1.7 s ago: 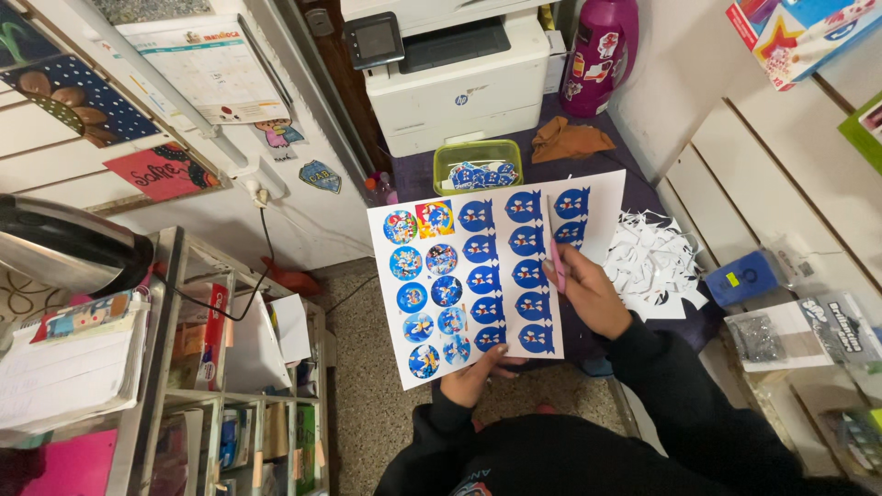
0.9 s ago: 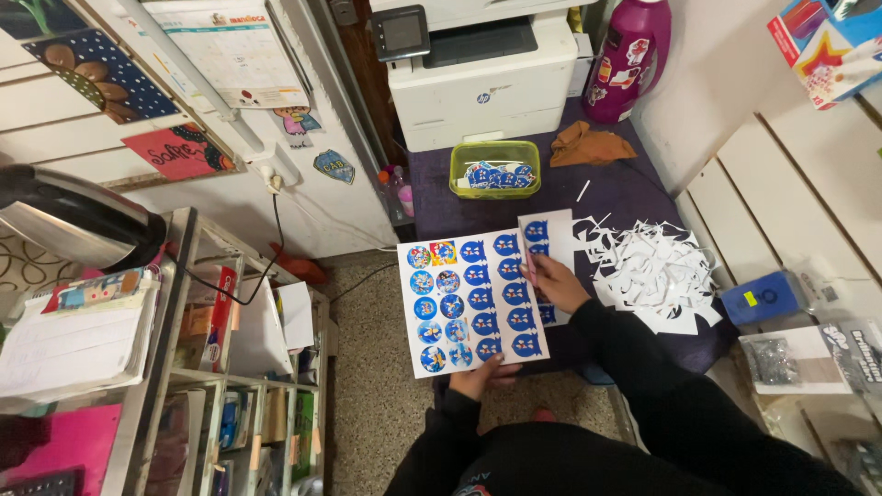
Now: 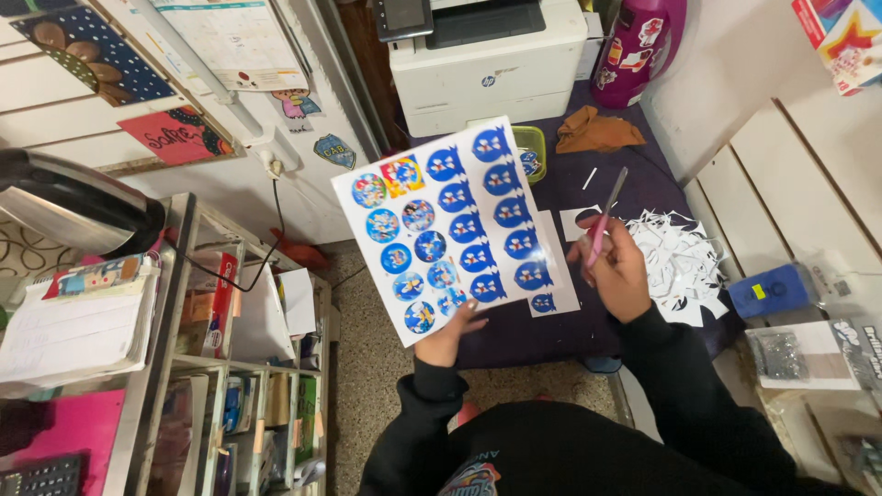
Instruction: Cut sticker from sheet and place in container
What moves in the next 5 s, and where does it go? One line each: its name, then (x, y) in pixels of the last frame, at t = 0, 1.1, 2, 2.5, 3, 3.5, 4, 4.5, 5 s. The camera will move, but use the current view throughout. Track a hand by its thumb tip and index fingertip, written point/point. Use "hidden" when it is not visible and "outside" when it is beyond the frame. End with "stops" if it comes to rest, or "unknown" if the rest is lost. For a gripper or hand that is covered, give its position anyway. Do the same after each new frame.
pink-handled scissors: (602, 227) (543, 305) (557, 313) (562, 314) (563, 310) (562, 309) (564, 290) (570, 279) (575, 271)
sheet of round cartoon stickers: (449, 227) (443, 195) (487, 221) (466, 237) (498, 247) (506, 252) (509, 256) (515, 252) (524, 261)
strip of five blue stickers: hidden (534, 169) (571, 202) (533, 217) (572, 229) (575, 235) (581, 236) (592, 230) (597, 236)
left hand: (477, 300)/(456, 281) (494, 278)/(475, 261) (518, 299)/(497, 280) (495, 304)/(478, 289) (524, 324)/(506, 302) (523, 327)/(511, 310) (531, 327)/(521, 314) (529, 326)/(528, 321) (531, 335)/(529, 335)
right hand: (583, 239)/(579, 224) (538, 324)/(526, 311) (551, 327)/(540, 320) (579, 325)/(544, 308) (555, 320)/(539, 316) (555, 323)/(544, 318) (562, 295)/(547, 286) (562, 288)/(550, 280) (569, 278)/(553, 273)

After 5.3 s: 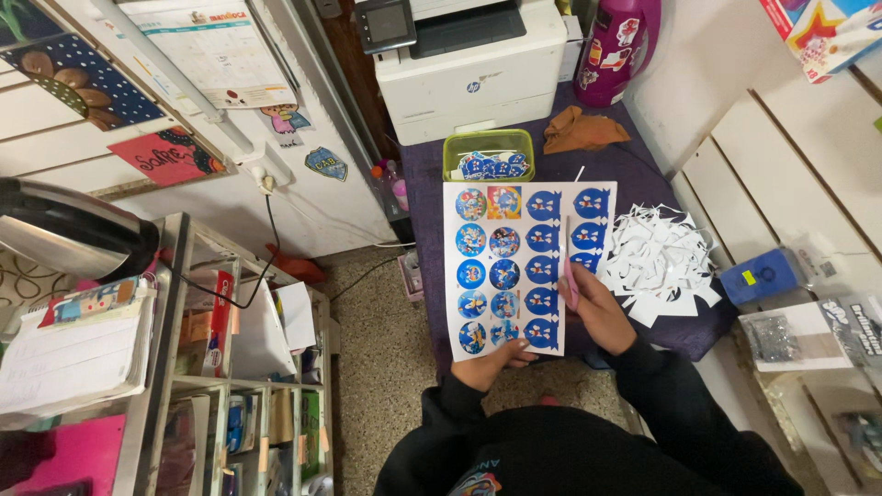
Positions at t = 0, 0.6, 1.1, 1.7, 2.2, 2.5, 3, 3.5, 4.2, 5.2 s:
pink-handled scissors: (569, 270) (571, 263) (509, 256) (577, 270) (585, 273) (638, 253) (621, 297) (604, 282) stops
sheet of round cartoon stickers: (521, 267) (515, 283) (464, 301) (467, 256) (492, 262) stops
strip of five blue stickers: hidden hidden (531, 260) (531, 260) (552, 254) (587, 231) (510, 188) (543, 172) (571, 184) (564, 207)
strip of five blue stickers: (588, 240) (586, 251) hidden hidden hidden (516, 317) hidden hidden hidden hidden
long blank white paper strip: hidden hidden hidden hidden hidden hidden hidden (576, 154) (607, 171) (597, 171)
left hand: (530, 340)/(529, 338) (522, 354)/(520, 343) (495, 360)/(491, 349) (506, 296)/(506, 298) (511, 289)/(516, 295) (560, 333)/(566, 338) (539, 251)/(508, 205) (562, 245)/(541, 195) (583, 259)/(568, 200) (574, 240)/(554, 198)
right hand: (561, 271)/(547, 276) (563, 264)/(546, 247) (504, 266)/(495, 261) (563, 296)/(592, 271) (583, 287)/(587, 264) (613, 266)/(637, 237) (616, 314)/(604, 291) (595, 297)/(583, 287) (600, 299)/(589, 291) (623, 300)/(592, 284)

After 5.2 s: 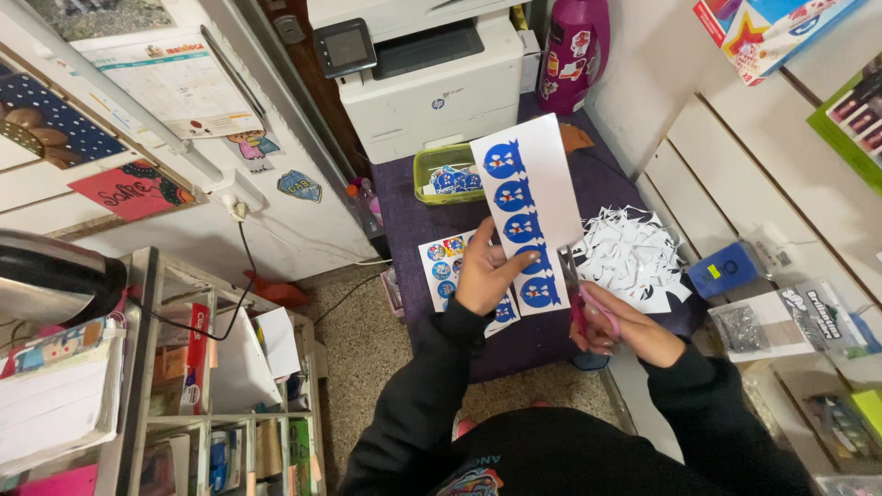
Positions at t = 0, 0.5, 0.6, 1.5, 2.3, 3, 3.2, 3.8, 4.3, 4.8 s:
pink-handled scissors: (579, 292) (578, 295) (577, 291) (583, 279) (585, 276) (597, 273) (603, 271) (627, 263) (631, 255) (599, 261)
strip of five blue stickers: (524, 226) (536, 242) (537, 241) (546, 234) (556, 251) (569, 269) (576, 269) (603, 281) (611, 278) (583, 277)
long blank white paper strip: (557, 186) (571, 218) (571, 217) (586, 214) (591, 222) (601, 230) (607, 232) (631, 245) (637, 248) (606, 262)
left hand: (541, 253)/(519, 214) (551, 270)/(529, 232) (551, 270)/(528, 231) (567, 270)/(541, 227) (567, 235)/(543, 209) (571, 214)/(545, 191) (579, 220)/(557, 200) (603, 229)/(583, 209) (611, 232)/(585, 210) (570, 238)/(544, 233)
right hand: (592, 308)/(563, 294) (574, 306)/(567, 326) (575, 308)/(566, 320) (575, 299)/(564, 289) (574, 299)/(568, 288) (581, 289)/(572, 282) (585, 285)/(576, 280) (611, 279)/(602, 270) (617, 266)/(610, 255) (588, 279)/(590, 264)

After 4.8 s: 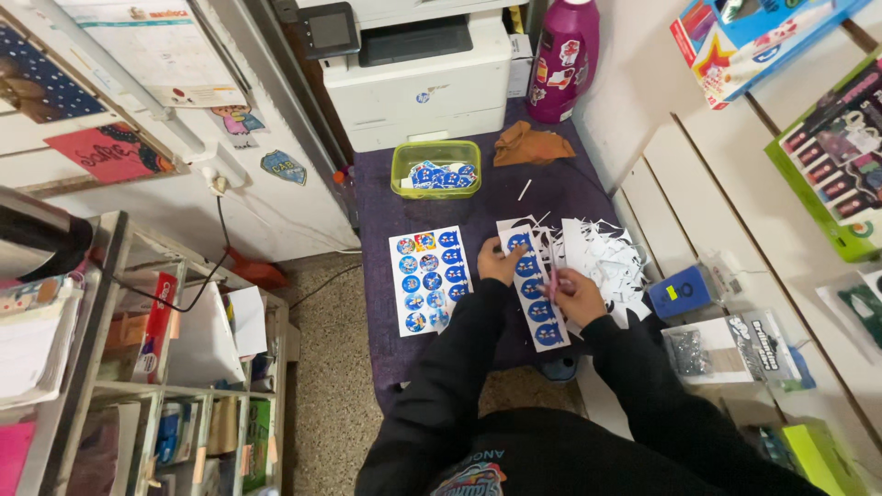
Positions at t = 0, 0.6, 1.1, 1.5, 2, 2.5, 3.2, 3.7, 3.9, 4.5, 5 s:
pink-handled scissors: (553, 271) (491, 267) (482, 269) (466, 268) (422, 322) (435, 310) (450, 307) (442, 320) (441, 324) (452, 300) (455, 290)
sheet of round cartoon stickers: (431, 280) (435, 277) (374, 243) (341, 222) (320, 181) (347, 177) (377, 188) (365, 189) (363, 191) (399, 207) (407, 206)
strip of five blue stickers: (533, 285) (481, 268) (466, 264) hidden hidden hidden hidden hidden hidden hidden hidden
left hand: (529, 245)/(506, 238) (414, 294)/(394, 297) (359, 281)/(345, 263) (328, 285)/(300, 266) (311, 278)/(282, 257) (336, 277)/(303, 252) (356, 276)/(328, 244) (350, 269)/(325, 245) (341, 269)/(325, 248) (370, 279)/(349, 253) (384, 279)/(364, 252)
right hand: (539, 288)/(544, 273) (479, 279)/(488, 268) (470, 283)/(480, 268) (458, 290)/(471, 272) (415, 345)/(397, 318) (429, 331)/(415, 311) (444, 329)/(435, 322) (448, 349)/(435, 323) (445, 353)/(424, 316) (455, 314)/(437, 290) (447, 307)/(452, 324)

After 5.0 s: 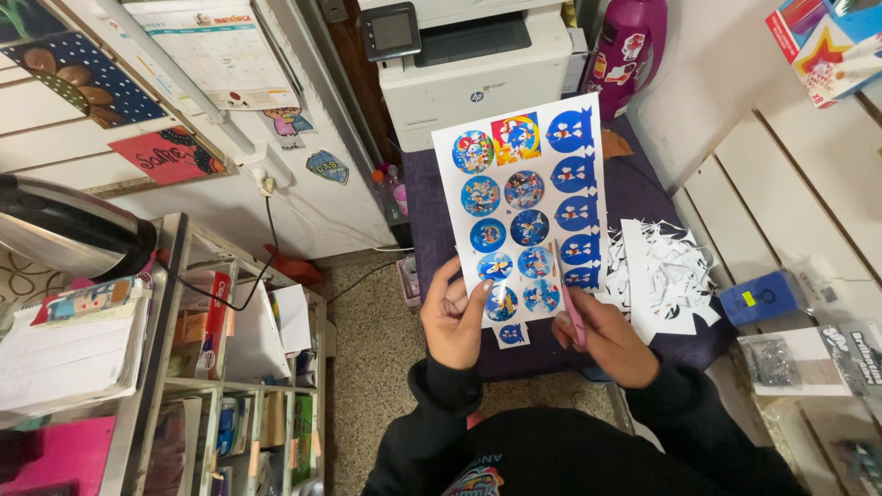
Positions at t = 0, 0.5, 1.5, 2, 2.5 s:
pink-handled scissors: (566, 296) (570, 297) (567, 279) (565, 277) (569, 305)
sheet of round cartoon stickers: (521, 211) (529, 219) (530, 231) (524, 241) (520, 277)
left hand: (490, 284)/(466, 257) (513, 290)/(478, 249) (520, 300)/(491, 263) (525, 305)/(495, 265) (522, 268)/(474, 220)
right hand: (560, 314)/(562, 332) (561, 313)/(549, 321) (560, 295)/(553, 304) (559, 294)/(556, 297) (557, 315)/(547, 314)

